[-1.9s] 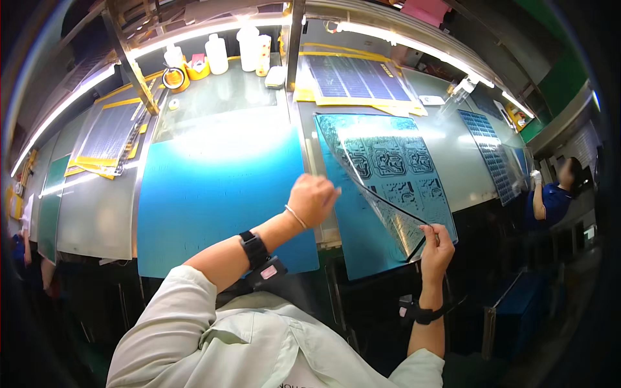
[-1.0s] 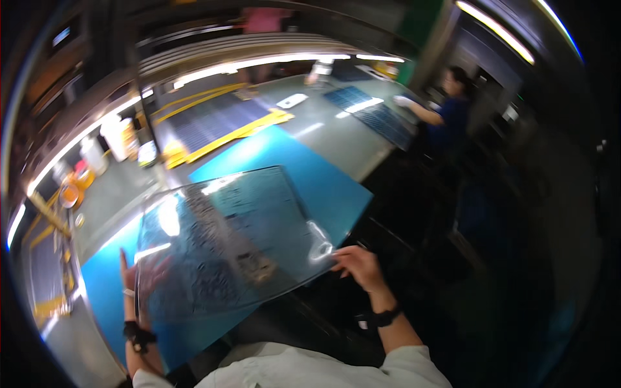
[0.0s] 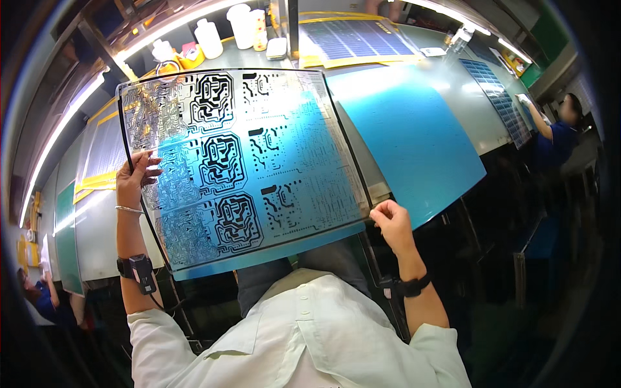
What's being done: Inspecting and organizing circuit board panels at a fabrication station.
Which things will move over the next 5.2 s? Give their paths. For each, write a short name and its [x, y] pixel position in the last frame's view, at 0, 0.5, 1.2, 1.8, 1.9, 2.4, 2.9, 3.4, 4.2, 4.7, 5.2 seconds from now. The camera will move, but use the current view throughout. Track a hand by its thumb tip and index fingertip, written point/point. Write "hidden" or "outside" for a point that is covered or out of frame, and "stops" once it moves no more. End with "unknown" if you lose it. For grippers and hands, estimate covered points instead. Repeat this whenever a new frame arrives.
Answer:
transparent circuit pattern film: [247, 163] [248, 160] [248, 161] [248, 172] [247, 169] [245, 169] [244, 170] [256, 173] [248, 172] [247, 171] [243, 165]
left hand: [142, 155]/[149, 151] [146, 156]/[153, 153] [150, 158]/[156, 157] [178, 145]/[168, 149] [179, 145]/[168, 143] [172, 152]/[175, 131] [173, 146]/[177, 129] [173, 146]/[176, 130] [175, 142]/[171, 130] [177, 145]/[166, 145] [169, 146]/[174, 132]
right hand: [373, 212]/[374, 215] [375, 216]/[380, 218] [377, 213]/[381, 215] [378, 219]/[375, 198] stops

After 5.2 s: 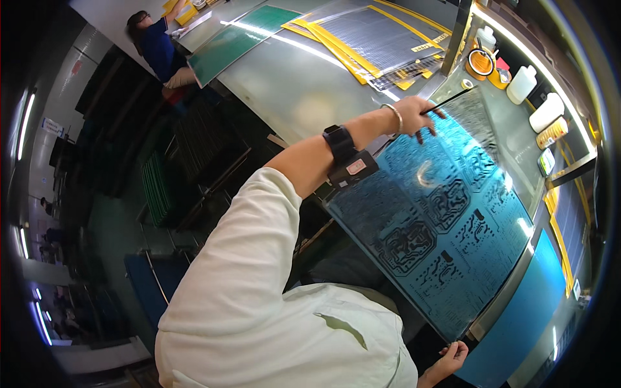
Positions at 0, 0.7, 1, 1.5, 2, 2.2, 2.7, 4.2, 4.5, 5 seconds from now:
transparent circuit pattern film: [451, 211] [434, 213] [435, 214] [440, 86] outside outside outside [450, 225] [447, 227] [443, 217]
blue circuit board panel: [446, 221] [446, 221] [446, 221] [445, 221] [482, 238] [545, 276] [478, 205] [438, 217] stops
left hand: [433, 125]/[444, 120] [395, 125]/[401, 123] [394, 123]/[400, 120] outside unknown
right hand: [458, 343]/[458, 342] [437, 343]/[437, 344] [435, 342]/[435, 343] [426, 302]/[418, 294] [504, 306]/[504, 299] [533, 363]/[539, 352] [464, 277]/[468, 252] [449, 337]/[447, 338] [445, 337]/[444, 342] [448, 339]/[449, 344]

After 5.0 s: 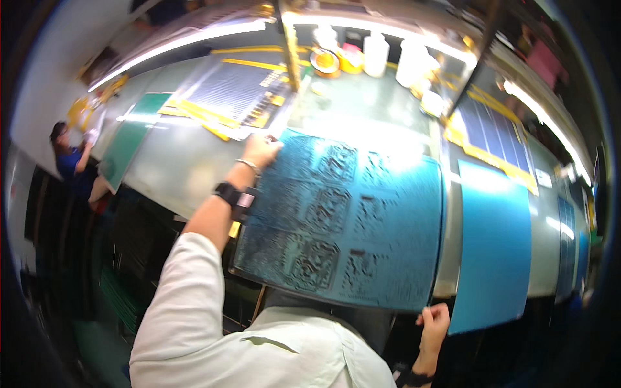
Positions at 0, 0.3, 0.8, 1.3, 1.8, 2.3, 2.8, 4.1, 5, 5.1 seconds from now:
left hand: [283, 147]/[278, 142] [283, 141]/[283, 128] [279, 141]/[287, 132] [281, 140]/[288, 125] [279, 138]/[290, 128] [285, 142]/[285, 129] [294, 147]/[284, 129] [221, 251]/[225, 258] unknown
right hand: [425, 309]/[430, 312] [427, 310]/[430, 312] [427, 309]/[430, 313] [426, 311]/[430, 315] [426, 312]/[429, 315] [432, 263]/[441, 235] [434, 187]/[443, 168] [434, 292]/[428, 280] [514, 237]/[521, 236] [524, 260]/[531, 263]

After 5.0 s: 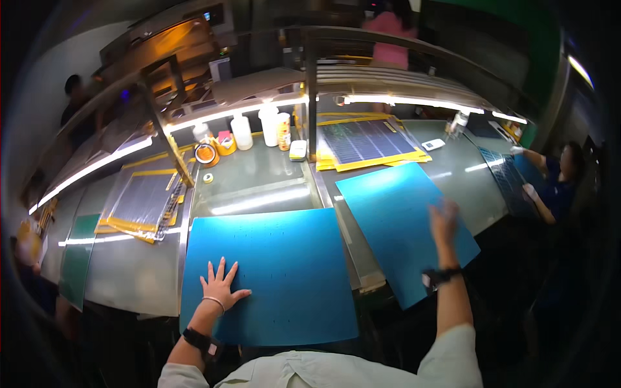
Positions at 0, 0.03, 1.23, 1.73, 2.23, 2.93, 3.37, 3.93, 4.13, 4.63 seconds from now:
blue circuit board panel: [272, 274] [272, 275] [279, 263] stops
transparent circuit pattern film: hidden hidden [414, 238] [418, 242] [464, 188] [306, 257] [280, 261] [278, 270] [280, 266] [286, 266]
blue circuit board panel: [406, 225] [406, 225] [414, 237] [418, 241] [423, 241] [422, 236] stops
right hand: [429, 213]/[437, 208] [452, 223]/[461, 221] [402, 319]/[408, 302] [402, 309]/[402, 308] [521, 230]/[517, 223] [395, 319]/[397, 313] [373, 320]/[377, 322] [380, 317]/[385, 317] stops

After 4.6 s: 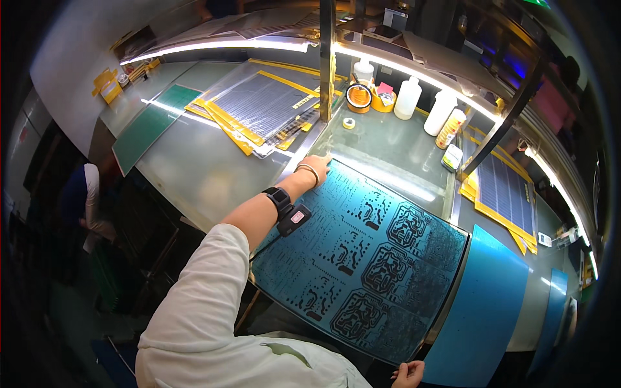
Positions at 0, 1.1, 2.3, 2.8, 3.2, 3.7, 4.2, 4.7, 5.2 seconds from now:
blue circuit board panel: [367, 262] [367, 262] [356, 265] [367, 278] [545, 258] [570, 85] hidden hidden hidden
transparent circuit pattern film: [367, 262] [363, 259] [358, 262] [370, 272] [538, 244] [569, 85] hidden hidden hidden
blue circuit board panel: [482, 310] [482, 310] [482, 310] [482, 310] [482, 310] [482, 310] [482, 310] [454, 315] outside
left hand: [327, 169]/[327, 159] [330, 176]/[326, 159] [252, 272]/[243, 268] [250, 272]/[255, 275] [323, 177]/[339, 176] [371, 298]/[390, 279] [348, 298]/[366, 274] [340, 289]/[362, 267] [342, 283]/[361, 262]
right hand: [404, 364]/[407, 366] [447, 249]/[460, 233] [421, 355]/[416, 350] [422, 369]/[427, 346] outside/[509, 370] unknown

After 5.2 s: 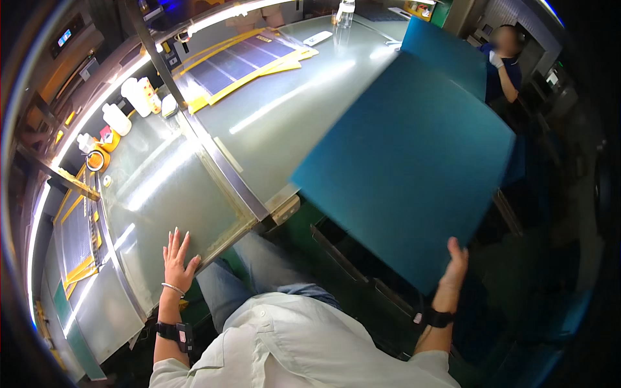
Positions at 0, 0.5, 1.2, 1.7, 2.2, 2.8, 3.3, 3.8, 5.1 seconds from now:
blue circuit board panel: [412, 165] [432, 216] hidden hidden hidden hidden hidden hidden hidden
left hand: [196, 260]/[186, 236] [195, 261]/[186, 237] [191, 265]/[181, 240] [191, 265]/[181, 239] [188, 264]/[180, 240] [190, 265]/[180, 240] [190, 265]/[180, 240] [187, 275]/[171, 254] [128, 308]/[120, 314]
right hand: [452, 238]/[453, 233] [440, 245]/[442, 245] [378, 234]/[384, 238] [377, 227]/[382, 229] [378, 230]/[380, 231] [379, 229]/[381, 230] [377, 227]/[380, 228] [362, 204]/[363, 203] [43, 200]/[37, 195]

